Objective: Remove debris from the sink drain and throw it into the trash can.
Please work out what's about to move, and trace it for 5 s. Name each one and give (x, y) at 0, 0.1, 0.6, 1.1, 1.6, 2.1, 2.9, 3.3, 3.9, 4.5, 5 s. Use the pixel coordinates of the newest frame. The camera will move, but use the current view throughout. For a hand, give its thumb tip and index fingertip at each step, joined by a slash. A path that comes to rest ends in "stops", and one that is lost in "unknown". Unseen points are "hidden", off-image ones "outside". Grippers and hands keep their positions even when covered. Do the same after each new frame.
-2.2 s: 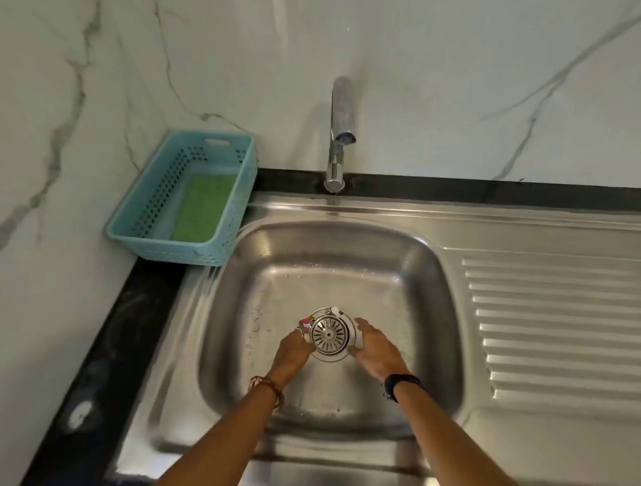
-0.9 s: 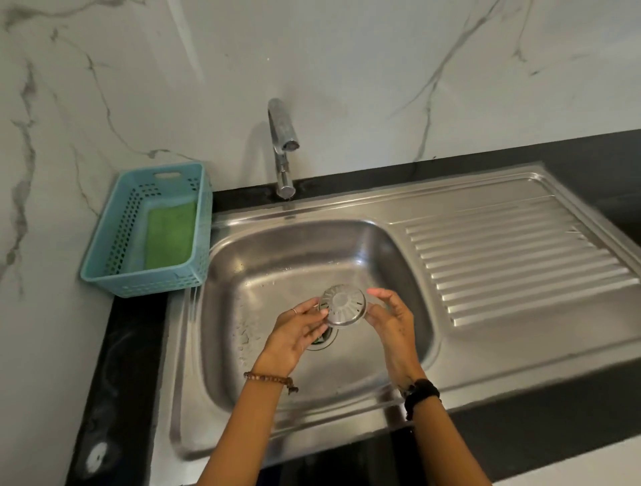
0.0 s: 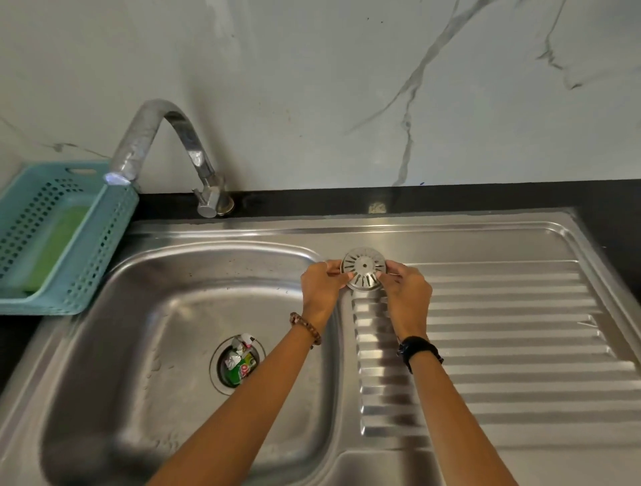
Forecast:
green and yellow printed wrapper: (241, 369) (241, 369) (241, 369) (244, 372) (232, 363) outside outside outside stops
small silver foil scrap: (233, 359) (233, 359) (226, 359) (221, 359) (173, 371) outside outside hidden hidden hidden hidden
shiny silver wrapper strip: (238, 345) (238, 345) (238, 345) (238, 345) (238, 345) (238, 345) hidden hidden hidden (237, 347) (248, 364)
left hand: (351, 273)/(345, 263) (353, 272)/(345, 261) (230, 340)/(234, 337) (225, 352)/(226, 352) (190, 364)/(191, 368) outside outside outside outside (215, 352)/(216, 351) (230, 353)/(231, 356)
right hand: (381, 272)/(386, 259) (383, 273)/(390, 261) (276, 315)/(274, 317) (241, 366)/(240, 372) (219, 374)/(213, 383) outside outside outside outside (248, 342)/(250, 338) (232, 336)/(244, 340)

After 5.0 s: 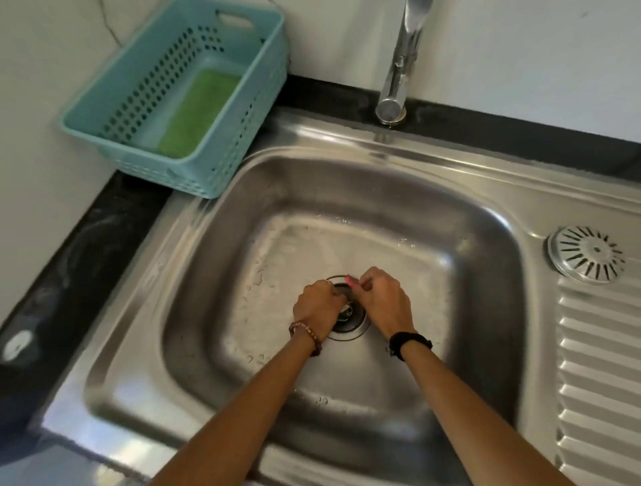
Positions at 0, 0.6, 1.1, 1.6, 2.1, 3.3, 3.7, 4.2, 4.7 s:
red and white wrapper scrap: (353, 281) outside outside outside stops
shiny silver wrapper strip: (344, 309) outside outside hidden hidden hidden hidden hidden hidden
crumpled green wrapper scrap: (340, 313) (340, 313) hidden hidden hidden (338, 306) (308, 336) outside outside
left hand: (341, 295)/(338, 297) outside outside outside outside (327, 302)/(324, 300) (285, 339)/(296, 345) outside outside
right hand: (350, 278)/(360, 285) outside outside outside outside (352, 304)/(348, 299) (317, 339)/(312, 339) outside outside

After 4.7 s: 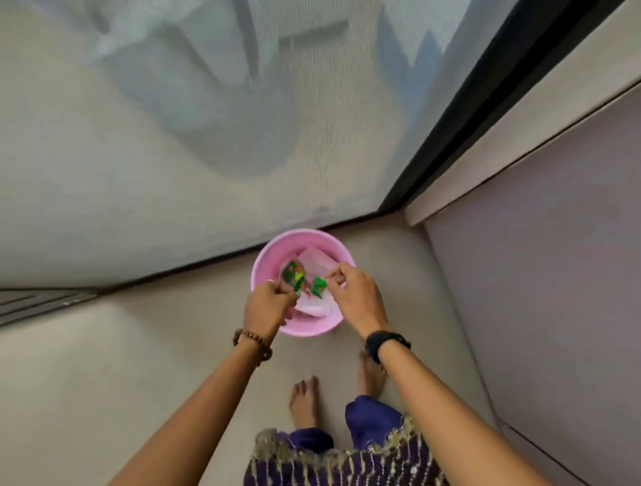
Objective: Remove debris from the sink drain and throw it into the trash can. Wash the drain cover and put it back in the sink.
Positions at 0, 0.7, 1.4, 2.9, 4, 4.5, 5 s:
left hand: (293, 300)/(296, 303) (427, 206)/(470, 252) unknown
right hand: (331, 277)/(328, 278) (434, 237)/(421, 242) unknown

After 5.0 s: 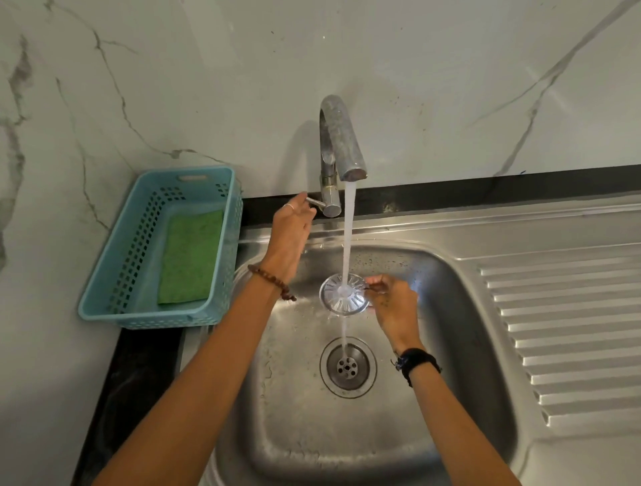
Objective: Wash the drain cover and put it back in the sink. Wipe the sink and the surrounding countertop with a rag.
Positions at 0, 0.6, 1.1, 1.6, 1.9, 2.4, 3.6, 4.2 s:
round metal drain cover: (345, 294) (357, 344) (351, 366) stops
green cleaning rag: (190, 257) (190, 257) (190, 257) (190, 257) (190, 257) (190, 257) (236, 257) (335, 353)
left hand: (314, 213)/(305, 194) (326, 336)/(322, 298) (341, 381)/(339, 359) (332, 384)/(334, 356) (328, 369)/(335, 350) (150, 270)/(149, 246) (171, 227)/(164, 211) (349, 314)/(334, 223)
right hand: (365, 290)/(363, 280) (372, 332)/(369, 329) (373, 365)/(367, 358) (355, 378)/(354, 360) (349, 378)/(343, 354) (178, 246)/(173, 246) (242, 232)/(231, 229) (362, 292)/(300, 310)

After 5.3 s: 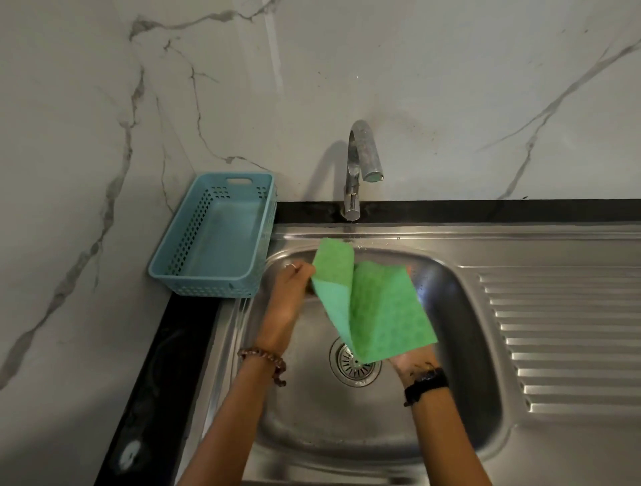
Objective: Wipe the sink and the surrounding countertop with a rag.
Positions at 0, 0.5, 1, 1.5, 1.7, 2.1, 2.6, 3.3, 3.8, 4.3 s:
green cleaning rag: (374, 304) (333, 286) (304, 273) (283, 263) (281, 264) (318, 248) (386, 245) (325, 240) (398, 248) (363, 249)
left hand: (313, 267)/(319, 279) (294, 269)/(287, 258) (253, 246)/(242, 242) (252, 240)/(243, 241) (254, 243)/(243, 246) (258, 253)/(247, 254) (308, 256)/(295, 225) (310, 281)/(279, 234) (303, 284)/(282, 233) (311, 285)/(285, 233)

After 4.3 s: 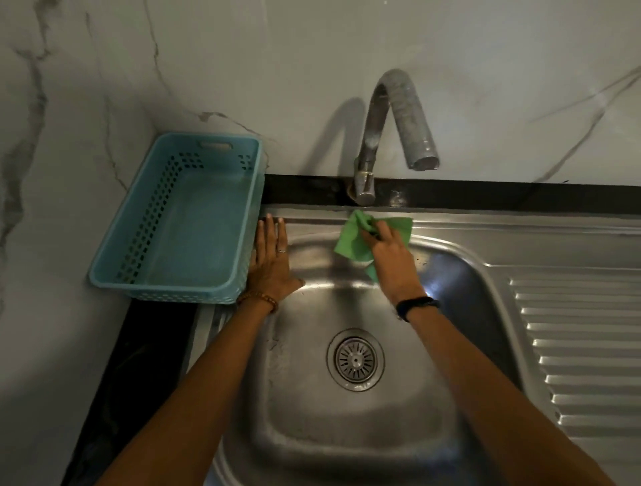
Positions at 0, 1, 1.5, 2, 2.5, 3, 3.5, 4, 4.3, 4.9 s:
green cleaning rag: (372, 238) (488, 247) outside (626, 252) (504, 249) (623, 259) (558, 254) (561, 251) (606, 249) outside
left hand: (309, 280)/(278, 217) (418, 279)/(396, 222) (557, 273)/(469, 216) (541, 287)/(454, 222) (480, 282)/(451, 224) (536, 284)/(456, 220) (527, 286)/(473, 223) (551, 311)/(492, 237) (548, 307)/(492, 236) outside/(640, 262)
right hand: (374, 260)/(364, 222) (490, 244)/(482, 224) outside (612, 233)/(617, 223) (472, 256)/(472, 221) (589, 256)/(592, 226) (544, 265)/(532, 228) (547, 265)/(530, 230) (594, 265)/(579, 228) outside

